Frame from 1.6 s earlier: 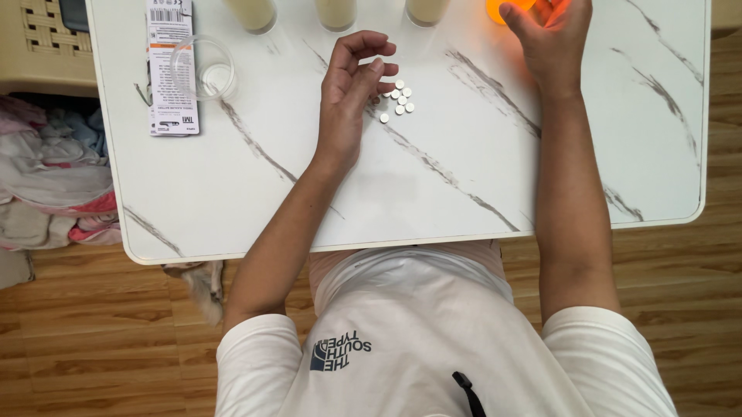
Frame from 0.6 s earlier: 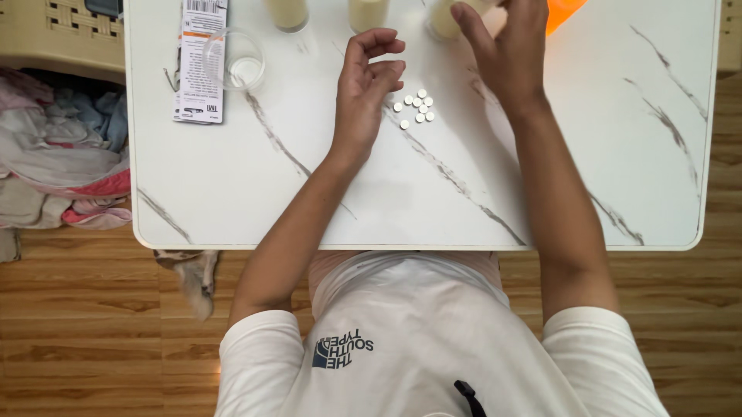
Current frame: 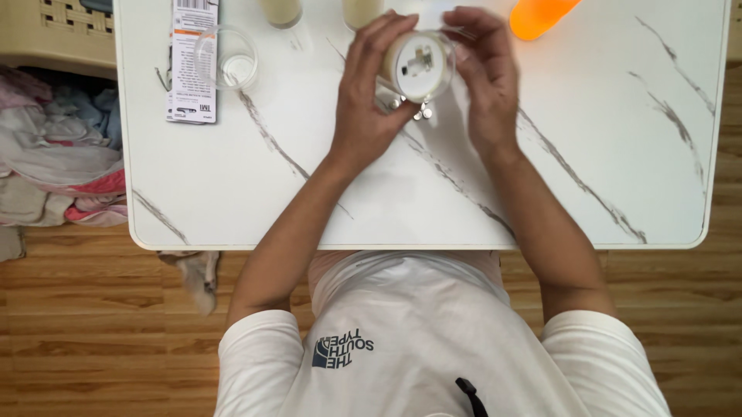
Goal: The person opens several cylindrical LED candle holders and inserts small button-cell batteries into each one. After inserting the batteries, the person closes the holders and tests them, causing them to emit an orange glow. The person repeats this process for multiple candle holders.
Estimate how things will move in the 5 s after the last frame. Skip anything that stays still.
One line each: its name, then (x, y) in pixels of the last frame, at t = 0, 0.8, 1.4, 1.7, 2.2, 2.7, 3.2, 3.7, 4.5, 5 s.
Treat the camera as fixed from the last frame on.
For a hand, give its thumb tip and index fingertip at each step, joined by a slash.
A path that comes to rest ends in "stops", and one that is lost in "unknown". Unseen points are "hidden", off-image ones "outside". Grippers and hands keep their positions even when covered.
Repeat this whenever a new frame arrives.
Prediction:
cream LED candle in clear holder: (415, 65) (397, 66) (403, 77) (404, 80) (400, 62) (402, 64) (407, 76) (405, 70) (403, 62) (410, 83)
silver button-cell battery: hidden hidden hidden hidden hidden (434, 104) (417, 76) hidden hidden hidden
silver button-cell battery: (427, 114) (427, 114) (427, 114) (427, 114) (427, 114) (427, 114) (427, 114) (427, 114) (423, 93) (421, 80)
left hand: (429, 100)/(412, 26) (427, 85)/(390, 31) (396, 100)/(412, 44) (397, 103)/(415, 52) (391, 91)/(398, 31) (392, 94)/(400, 34) (400, 103)/(412, 48) (395, 97)/(404, 38) (398, 95)/(402, 35) (408, 118)/(420, 57)
right hand: (456, 55)/(461, 15) (425, 89)/(425, 76) (428, 82)/(431, 71) (428, 88)/(425, 83) (435, 92)/(436, 81) (440, 104)/(443, 90) (429, 77)/(432, 69) (443, 58)/(448, 52) (438, 78)/(447, 67) (430, 81)/(432, 76)

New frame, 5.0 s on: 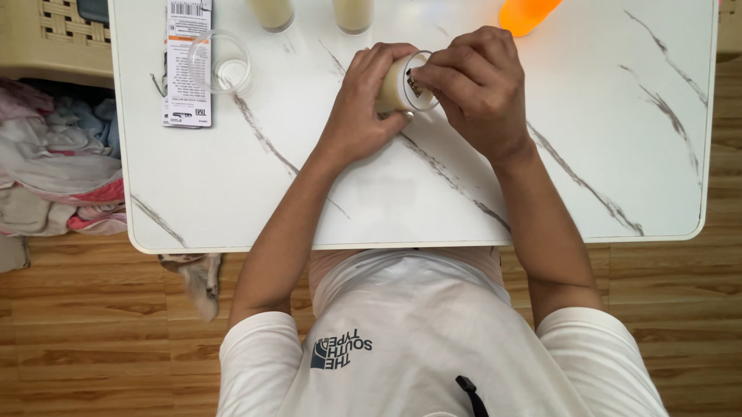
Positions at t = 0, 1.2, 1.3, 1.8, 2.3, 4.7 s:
cream LED candle in clear holder: (403, 82) (400, 78) (401, 79) (401, 80) (383, 56) (436, 12)
left hand: (403, 117)/(413, 56) (412, 88)/(403, 40) (412, 87)/(403, 41) (411, 88)/(404, 43) (428, 84)/(378, 14) (340, 39)/(342, 29)
right hand: (423, 79)/(425, 75) (411, 78)/(408, 73) (410, 81)/(405, 77) (408, 79)/(403, 77) (454, 64)/(452, 35) outside

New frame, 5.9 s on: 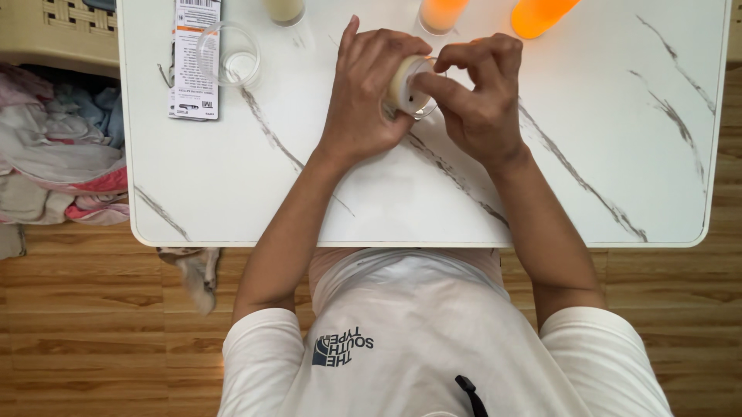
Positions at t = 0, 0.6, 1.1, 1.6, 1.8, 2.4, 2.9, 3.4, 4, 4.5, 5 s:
cream LED candle in clear holder: (406, 86) (404, 88) (393, 58) (393, 60) (393, 57) (395, 69) (403, 94) (391, 70) (383, 60) (402, 83) (390, 65)
silver button-cell battery: (407, 95) (407, 95) (407, 95) (407, 95) (407, 95) (407, 95) (407, 95) (407, 95) (403, 100) (408, 78) hidden
small white battery cover: (416, 86) (418, 92) (445, 74) hidden hidden hidden hidden hidden hidden hidden hidden
left hand: (412, 103)/(426, 53) (409, 114)/(415, 57) (397, 91)/(392, 25) (404, 83)/(386, 28) (399, 80)/(391, 19) (393, 95)/(391, 37) (402, 116)/(409, 62) (395, 89)/(387, 37) (384, 83)/(377, 25) (399, 106)/(408, 54) (389, 86)/(386, 32)
right hand: (435, 86)/(418, 84) (421, 97)/(424, 84) (447, 71)/(449, 60) (423, 108)/(427, 95) (423, 107)/(423, 97) (430, 110)/(428, 99) (424, 108)/(426, 99) (432, 79)/(430, 67) (409, 102)/(410, 93) (417, 90)/(415, 77) (433, 77)/(434, 67)

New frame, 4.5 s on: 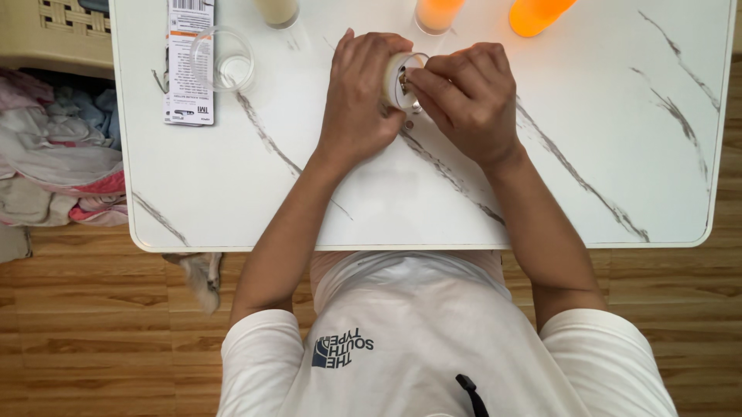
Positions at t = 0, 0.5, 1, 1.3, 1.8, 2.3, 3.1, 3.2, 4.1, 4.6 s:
cream LED candle in clear holder: (401, 80) (389, 62) (387, 61) (390, 66) (403, 79) (404, 80) (402, 74) (406, 80) (409, 83) (417, 85)
silver button-cell battery: (415, 110) (415, 110) (416, 110) (415, 100) (412, 76) hidden hidden hidden hidden hidden
left hand: (399, 104)/(407, 50) (389, 83)/(384, 28) (388, 83)/(381, 26) (389, 85)/(384, 31) (404, 110)/(407, 52) (410, 111)/(412, 52) (408, 107)/(408, 43) (410, 109)/(410, 48) (410, 112)/(414, 52) (425, 103)/(413, 46)
right hand: (417, 87)/(414, 74) (433, 74)/(433, 64) (420, 112)/(418, 99) (429, 91)/(429, 79) (418, 80)/(420, 69) (426, 80)/(420, 75) (435, 79)/(413, 75) (427, 82)/(419, 76) (426, 78)/(426, 74) (417, 89)/(444, 66)

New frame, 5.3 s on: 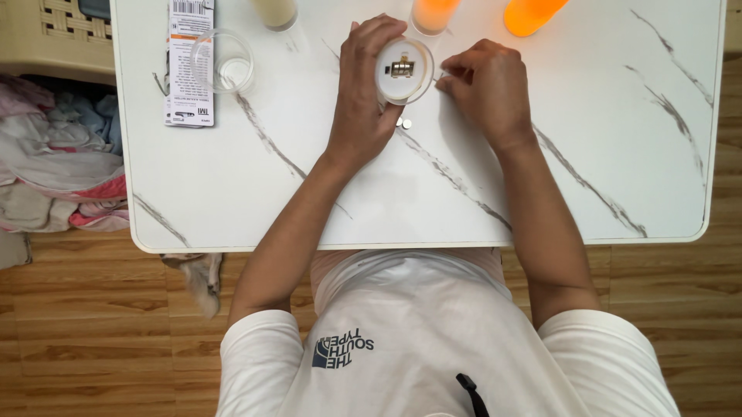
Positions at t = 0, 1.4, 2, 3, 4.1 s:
cream LED candle in clear holder: (402, 71) (411, 81) (406, 81) (356, 7) (351, 11)
small white battery cover: (441, 79) (415, 82) (410, 84) hidden hidden
left hand: (404, 88)/(401, 26) (396, 97)/(410, 43) (411, 87)/(411, 38) (296, 26)/(254, 7) unknown
right hand: (442, 84)/(447, 65) (410, 86)/(421, 73) (412, 86)/(413, 83) (344, 26)/outside (423, 69)/(426, 38)

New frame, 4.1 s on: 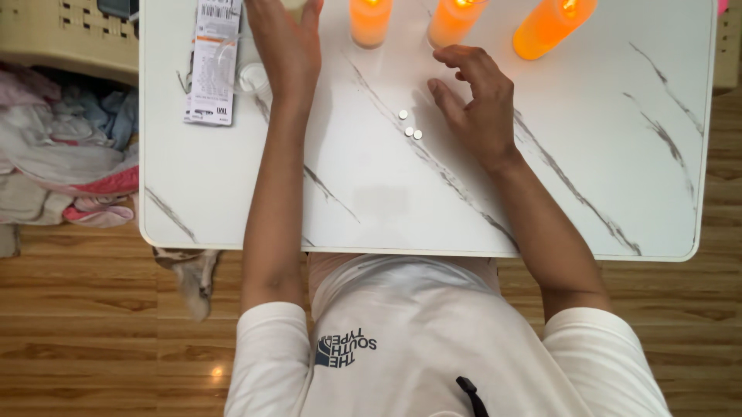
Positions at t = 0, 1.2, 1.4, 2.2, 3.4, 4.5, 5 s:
cream LED candle in clear holder: hidden (425, 93) (413, 98) (400, 86) (380, 70) (395, 106) (385, 88)
silver button-cell battery: (417, 134) (417, 134) (417, 134) (417, 134) (417, 134) (400, 105) hidden
small white battery cover: hidden (439, 93) (417, 98) (413, 89) hidden hidden (435, 100)
right hand: (432, 82)/(437, 53) (407, 130)/(453, 59) (393, 136)/(431, 79) (398, 129)/(429, 91) (423, 119)/(428, 107) (413, 115)/(407, 104) (430, 88)/(427, 78)

